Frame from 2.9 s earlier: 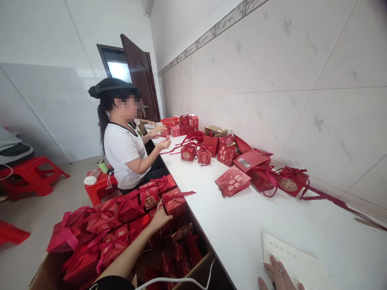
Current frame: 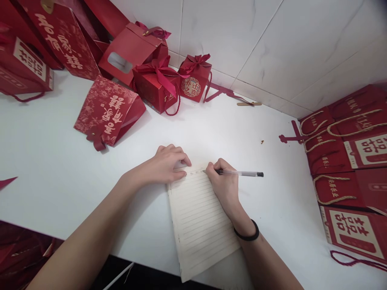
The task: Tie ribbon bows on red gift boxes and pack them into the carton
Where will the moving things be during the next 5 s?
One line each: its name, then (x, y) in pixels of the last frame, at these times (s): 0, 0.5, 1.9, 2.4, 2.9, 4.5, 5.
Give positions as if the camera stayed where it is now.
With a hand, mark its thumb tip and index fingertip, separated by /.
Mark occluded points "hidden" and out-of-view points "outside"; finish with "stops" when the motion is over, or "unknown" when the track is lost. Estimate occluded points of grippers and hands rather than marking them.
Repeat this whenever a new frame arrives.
red gift box with bow and cream label: (23, 68) (23, 68) outside hidden outside outside outside
left hand: (183, 172)/(189, 169) (183, 172)/(189, 169) (1, 58)/outside unknown
right hand: (210, 165)/(220, 176) (210, 166)/(220, 176) (219, 157)/(211, 163) unknown

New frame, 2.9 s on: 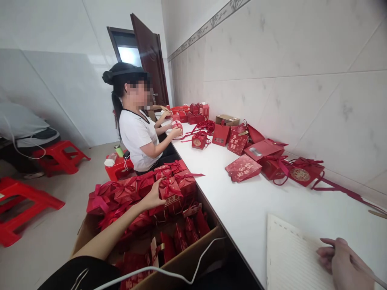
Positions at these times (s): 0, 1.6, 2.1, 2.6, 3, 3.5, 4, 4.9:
red gift box with bow and gold emblem: (200, 140) (165, 158) (151, 205) (152, 195) stops
red gift box with bow and cord handle: (273, 168) (273, 168) (273, 168) (273, 168) (273, 168) (278, 166) (216, 154) (123, 209)
pen with black cap: (354, 259) hidden hidden (350, 270) (339, 262) (342, 261) (356, 269) (356, 271)
left hand: (168, 199)/(164, 176) (158, 164)/(148, 147) (145, 211)/(142, 185) (164, 192)/(159, 175) (243, 151)/(242, 144) (281, 170)/(274, 150) (213, 165)/(204, 134) (125, 218)/(134, 187)

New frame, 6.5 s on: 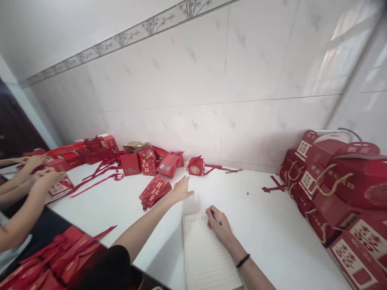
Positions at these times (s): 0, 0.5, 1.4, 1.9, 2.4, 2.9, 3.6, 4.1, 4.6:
red gift box with gold round emblem and ribbon: (195, 167) (197, 163) (218, 209) (239, 214) (238, 213) (239, 213) (241, 212) (235, 212) (237, 213)
pen with black cap: (216, 217) (214, 212) (245, 212) (266, 221) (259, 225) stops
left hand: (193, 192)/(191, 177) (203, 165)/(188, 158) (216, 225)/(203, 187) (221, 206)/(219, 193) (226, 203)/(221, 212) (223, 206)/(218, 211) (200, 191)/(194, 199) (184, 187)/(182, 194) (180, 186)/(178, 191)
right hand: (207, 208)/(208, 218) (209, 204)/(206, 211) (236, 193)/(231, 196) (265, 208)/(265, 203) (258, 203)/(258, 218) (264, 202)/(263, 209) (282, 203)/(283, 210) (308, 207)/(312, 219) (326, 209)/(321, 218)

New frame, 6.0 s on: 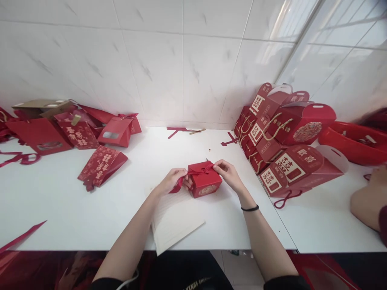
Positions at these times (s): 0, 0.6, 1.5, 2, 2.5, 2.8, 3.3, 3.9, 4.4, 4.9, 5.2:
left hand: (189, 174)/(185, 182) (191, 183)/(187, 181) (174, 171)/(167, 177) (158, 151)/(158, 159) (198, 144)/(207, 132) (195, 141)/(204, 134) (162, 160)/(162, 163) (193, 173)/(189, 183) (191, 176)/(185, 184) (176, 182)/(179, 185) (176, 180)/(178, 182)
right hand: (212, 168)/(213, 172) (216, 166)/(215, 179) (235, 167)/(238, 177) (246, 156)/(236, 162) (234, 136)/(209, 133) (238, 134)/(209, 134) (233, 166)/(230, 175) (211, 169)/(213, 180) (210, 176)/(217, 181) (229, 180)/(227, 182) (226, 183)/(222, 182)

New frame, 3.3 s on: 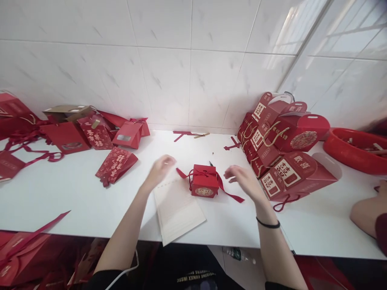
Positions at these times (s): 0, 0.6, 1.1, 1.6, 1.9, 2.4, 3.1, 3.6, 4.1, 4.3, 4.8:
red gift box with gold round emblem and ribbon: (204, 181) (204, 180) (204, 181) (204, 181) (204, 181) (204, 182) (205, 182) (206, 181) (210, 184) (211, 187) (211, 189)
left hand: (170, 160)/(170, 162) (198, 172)/(193, 181) (196, 175)/(190, 181) (182, 179)/(185, 182) (182, 177)/(183, 180) (196, 175)/(189, 183) (195, 174)/(190, 184) (194, 175)/(190, 186) (197, 185)/(189, 195) (197, 192)/(190, 200) (196, 192)/(190, 200)
right hand: (234, 166)/(231, 175) (214, 169)/(216, 179) (212, 174)/(219, 180) (230, 180)/(229, 181) (228, 182)/(224, 181) (214, 175)/(219, 183) (218, 177)/(221, 184) (218, 179)/(222, 186) (220, 181)/(230, 191) (221, 185)/(234, 195) (221, 185)/(235, 195)

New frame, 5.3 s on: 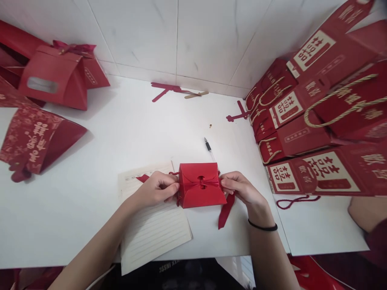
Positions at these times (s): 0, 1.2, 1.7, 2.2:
red gift box with gold round emblem and ribbon: (201, 184) (199, 204) (206, 218) (204, 214)
left hand: (178, 187)/(166, 203) (186, 184)/(187, 180) (196, 199)/(195, 197) (210, 190)/(206, 189)
right hand: (220, 181)/(233, 193) (208, 177)/(199, 186) (210, 188)/(204, 189) (208, 184)/(202, 181)

